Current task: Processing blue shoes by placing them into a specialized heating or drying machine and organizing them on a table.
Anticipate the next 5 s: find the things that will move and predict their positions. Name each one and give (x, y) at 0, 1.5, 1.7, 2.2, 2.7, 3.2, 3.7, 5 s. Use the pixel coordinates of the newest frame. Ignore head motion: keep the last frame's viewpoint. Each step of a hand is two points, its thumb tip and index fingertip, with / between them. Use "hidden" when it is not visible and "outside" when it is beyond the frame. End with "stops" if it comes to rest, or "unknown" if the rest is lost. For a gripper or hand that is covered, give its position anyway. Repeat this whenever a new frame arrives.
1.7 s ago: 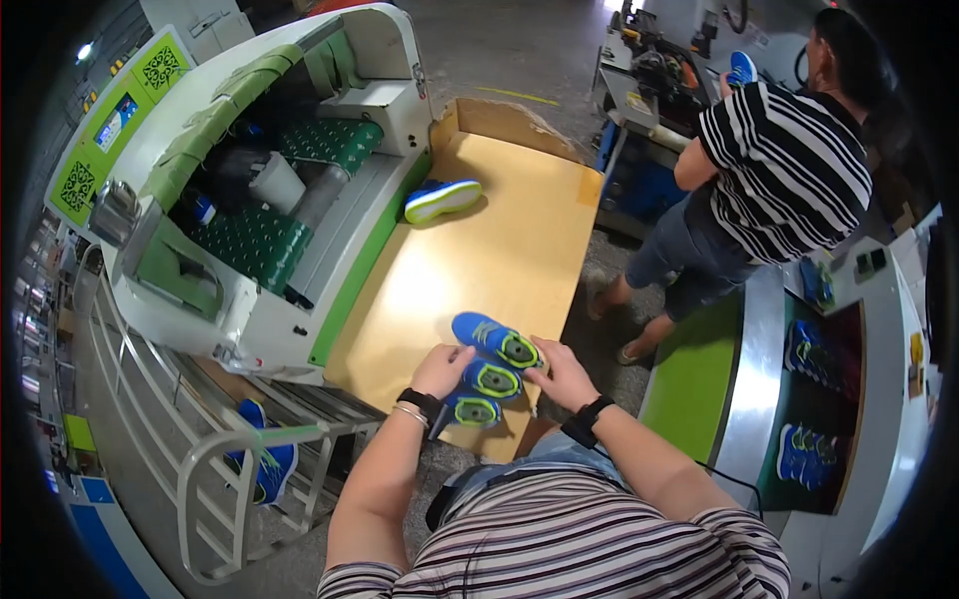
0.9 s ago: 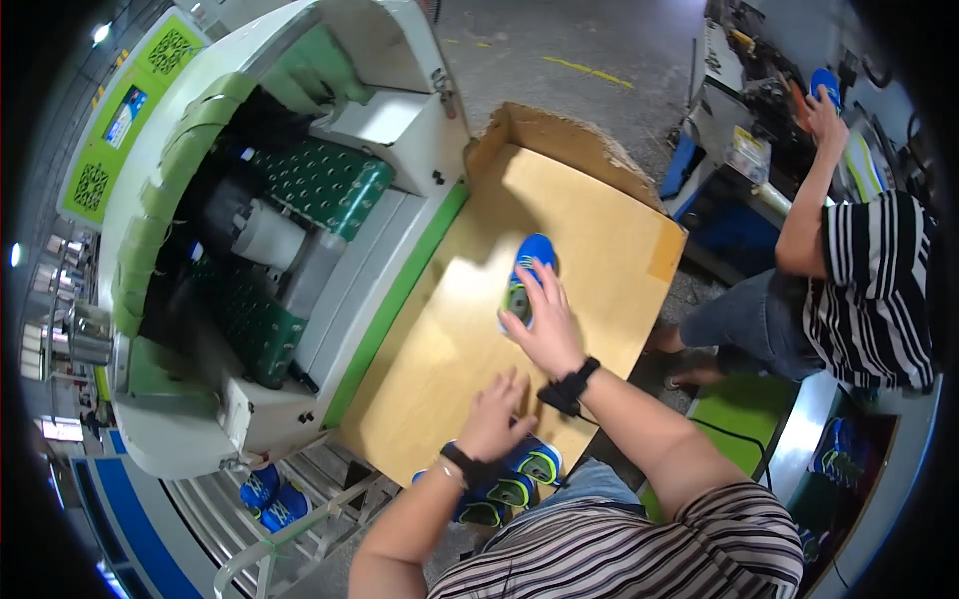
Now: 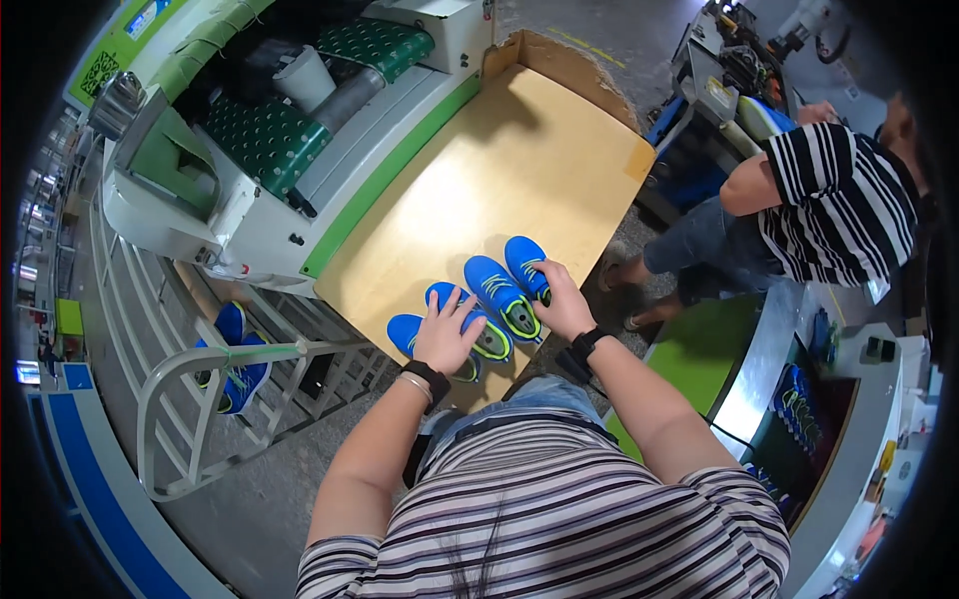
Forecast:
blue sneaker with green trim: (529, 267) (526, 279) (528, 280) (532, 274) (529, 267) (539, 277) (536, 277) (428, 29)
blue sneaker with green trim: hidden (519, 143) (453, 196) (368, 283) stops
blue sneaker with green trim: hidden hidden hidden hidden hidden (752, 228) (752, 228) (316, 31)
left hand: (479, 321)/(469, 299) (524, 177)/(496, 145) (460, 225)/(428, 199) (410, 291)/(360, 276) (450, 335)/(417, 313) (487, 337)/(465, 300) (429, 237)/(414, 227) (318, 135)/(272, 132)
right hand: (538, 301)/(536, 266) (527, 324)/(531, 288) (528, 321)/(533, 288) (535, 303)/(554, 264) (532, 292)/(551, 263) (538, 300)/(560, 272) (537, 313)/(557, 279) (449, 91)/(473, 46)

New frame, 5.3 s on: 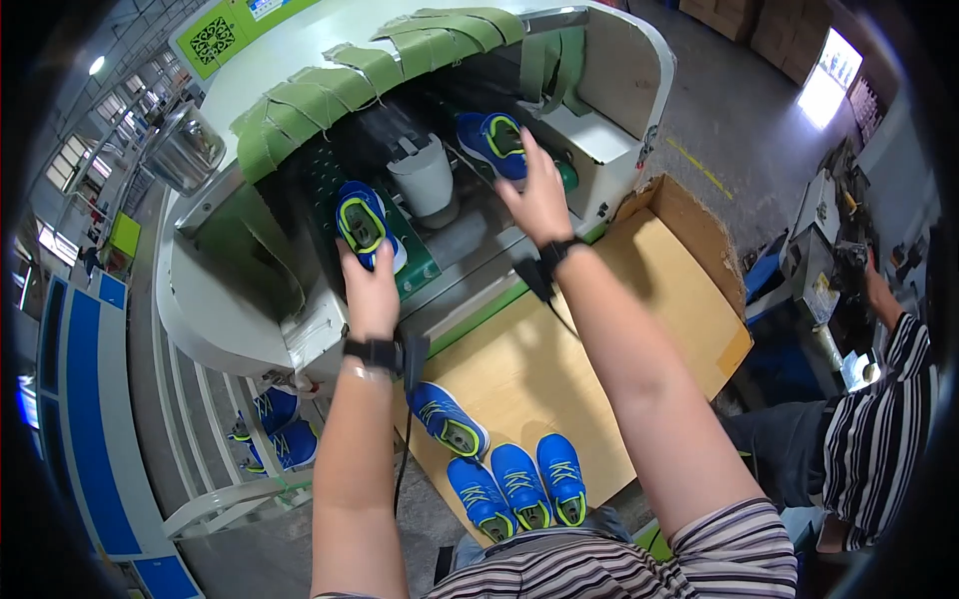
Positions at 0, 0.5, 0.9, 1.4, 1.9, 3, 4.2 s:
blue sneaker with green trim: (562, 479) (562, 479) (558, 474) (559, 469) (641, 428) (508, 146) (467, 147)
blue sneaker with green trim: (493, 144) (472, 140) stops
blue sneaker with green trim: (366, 226) (345, 216) stops
blue sneaker with green trim: hidden hidden (600, 375) (600, 375) (579, 312) (382, 235) (339, 199)
left hand: (386, 249)/(342, 237) (511, 481)/(497, 448) (503, 472)/(495, 443) (505, 453)/(503, 417) (538, 297)/(515, 281) (388, 233)/(331, 237) (519, 485)/(516, 450)
right hand: (501, 181)/(526, 130) (588, 484)/(601, 455) (556, 487)/(584, 455) (554, 488)/(581, 458) (626, 458)/(655, 430) (505, 170)/(529, 127) (523, 504)/(548, 470)

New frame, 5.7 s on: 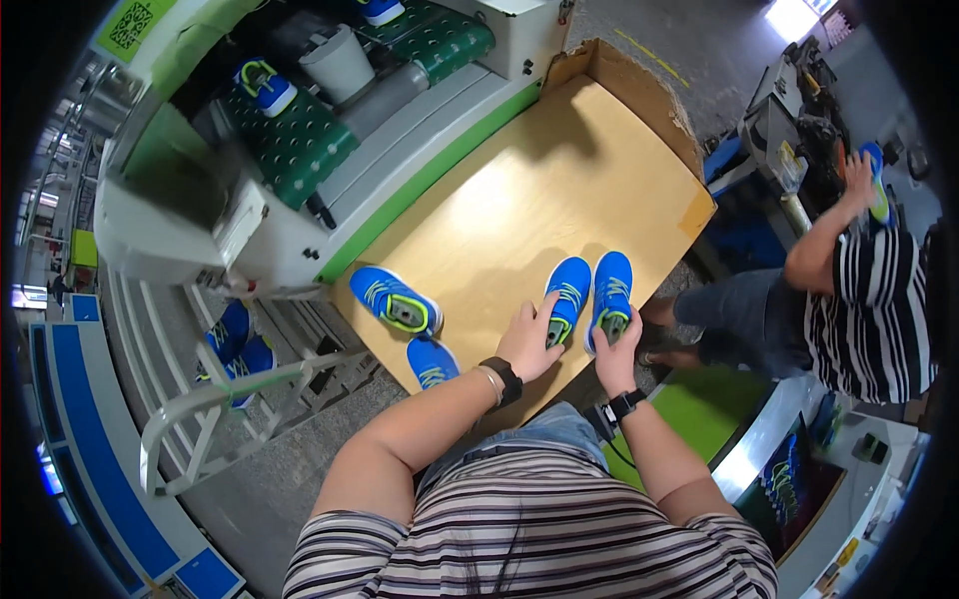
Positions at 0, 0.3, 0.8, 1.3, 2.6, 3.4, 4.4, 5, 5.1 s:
blue sneaker with green trim: (435, 365) (435, 365) (454, 385) (468, 395) (468, 395) (468, 395) (454, 397) (453, 384) (453, 384)
blue sneaker with green trim: (611, 297) (555, 321) (553, 323) (546, 336) (580, 293) (551, 354) (524, 341) (558, 327) (566, 311)
blue sneaker with green trim: (565, 299) (520, 357) (496, 368) stops
blue sneaker with green trim: hidden hidden hidden (592, 150) (498, 207) (433, 273) stops
left hand: (560, 345)/(548, 287) (528, 401)/(520, 348) (486, 396)/(457, 354) (449, 386)/(446, 365) (512, 227)/(471, 207) (416, 287)/(380, 263) (476, 403)/(463, 378) (450, 337)/(413, 294) (450, 281)/(417, 237)
right hand: (598, 331)/(632, 306) (554, 357)/(583, 322) (548, 347)/(578, 313) (542, 362)/(573, 328) (577, 335)/(606, 301) (539, 382)/(575, 352) (532, 362)/(555, 325) (564, 353)/(585, 317) (572, 346)/(594, 308)

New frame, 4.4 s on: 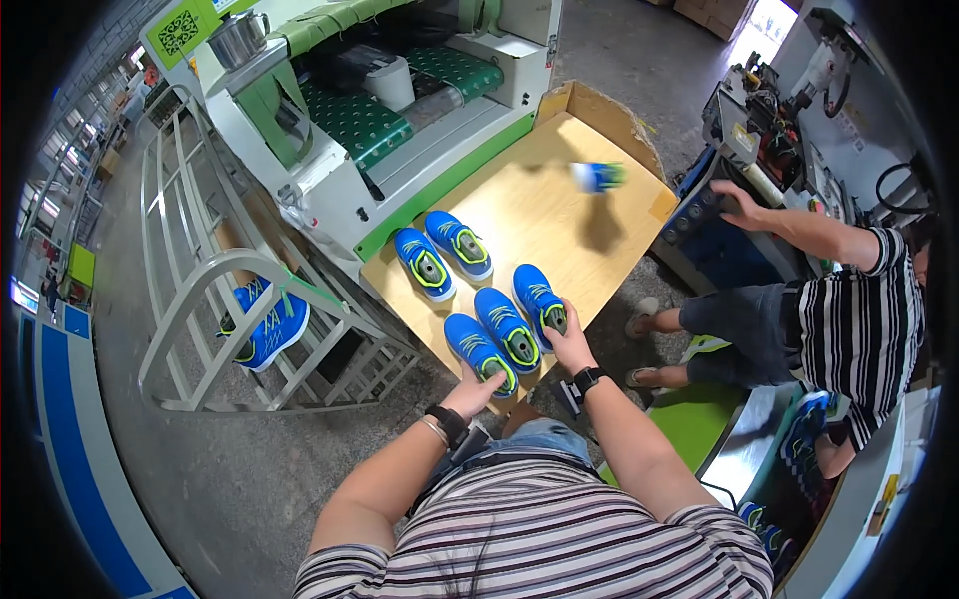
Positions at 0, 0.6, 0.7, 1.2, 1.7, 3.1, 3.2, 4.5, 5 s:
blue sneaker with green trim: (479, 353) (480, 331) stops
blue sneaker with green trim: (539, 302) (569, 281) (575, 264) (581, 260) (579, 263) (560, 294) (587, 273) (449, 47) (424, 36)
blue sneaker with green trim: (596, 177) (596, 177) (596, 177) (497, 195) (481, 219) stops
blue sneaker with green trim: hidden hidden hidden hidden hidden (521, 165) (521, 165) (348, 111) (331, 89)
left hand: (497, 367)/(482, 353) (478, 294)/(446, 259) (479, 247)/(453, 212) (480, 216)/(467, 191) (494, 236)/(460, 222) (499, 226)/(487, 205) (485, 195)/(467, 183) (372, 133)/(344, 131) (505, 368)/(500, 323)
right hand: (546, 330)/(563, 297) (574, 318)/(587, 290) (580, 311)/(594, 280) (575, 318)/(591, 287) (570, 309)/(588, 280) (554, 326)/(574, 304) (577, 314)/(597, 293) (459, 87)/(472, 61) (562, 341)/(571, 309)

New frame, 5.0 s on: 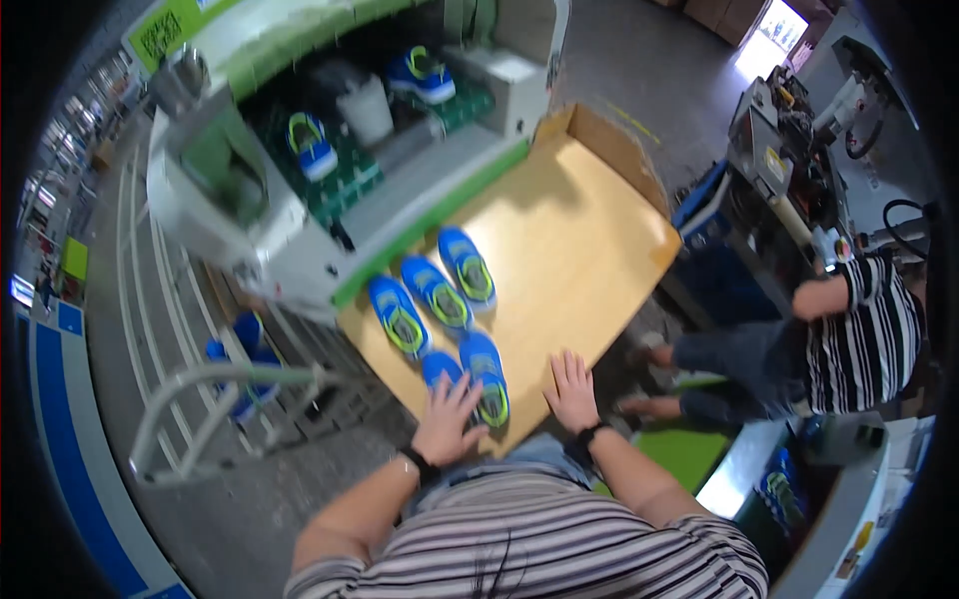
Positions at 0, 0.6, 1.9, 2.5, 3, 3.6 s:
blue sneaker with green trim: (445, 379) (452, 401) (460, 397) (460, 397) (441, 386) (444, 405)
blue sneaker with green trim: (484, 376) (486, 370) (579, 319) (540, 345) (518, 353) (541, 353)
blue sneaker with green trim: hidden (748, 310) (582, 211) (509, 369) (482, 391) (482, 391)
left hand: (482, 429)/(478, 384) (471, 401)/(458, 353) (572, 255)/(562, 212) (536, 391)/(494, 357) (480, 415)/(462, 374) (480, 325)/(457, 285)
right hand: (545, 391)/(556, 359) (484, 398)/(514, 361) (573, 365)/(601, 331) (539, 379)/(565, 345) (518, 381)/(544, 347) (545, 376)/(568, 347)

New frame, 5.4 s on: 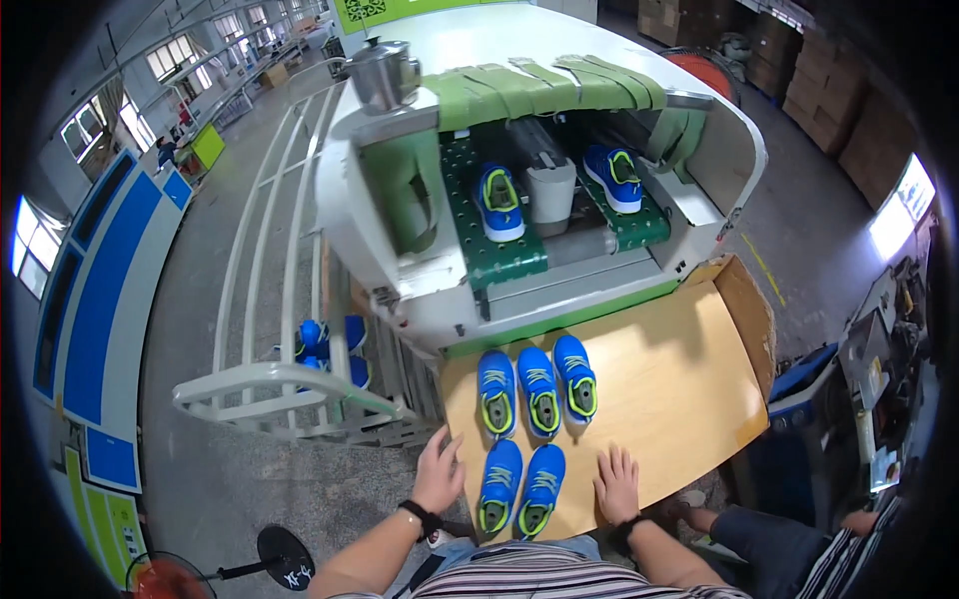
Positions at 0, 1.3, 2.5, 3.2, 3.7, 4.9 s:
left hand: (463, 467)/(460, 437) (329, 560)/(327, 562) (227, 473)/(229, 476) (232, 434)/(236, 434) (234, 456)/(238, 458) (242, 453)/(245, 455)
right hand: (595, 481)/(602, 455) (304, 493)/(307, 491) (303, 438)/(318, 440) (323, 487)/(332, 489) (336, 492)/(347, 496) (348, 516)/(357, 519)

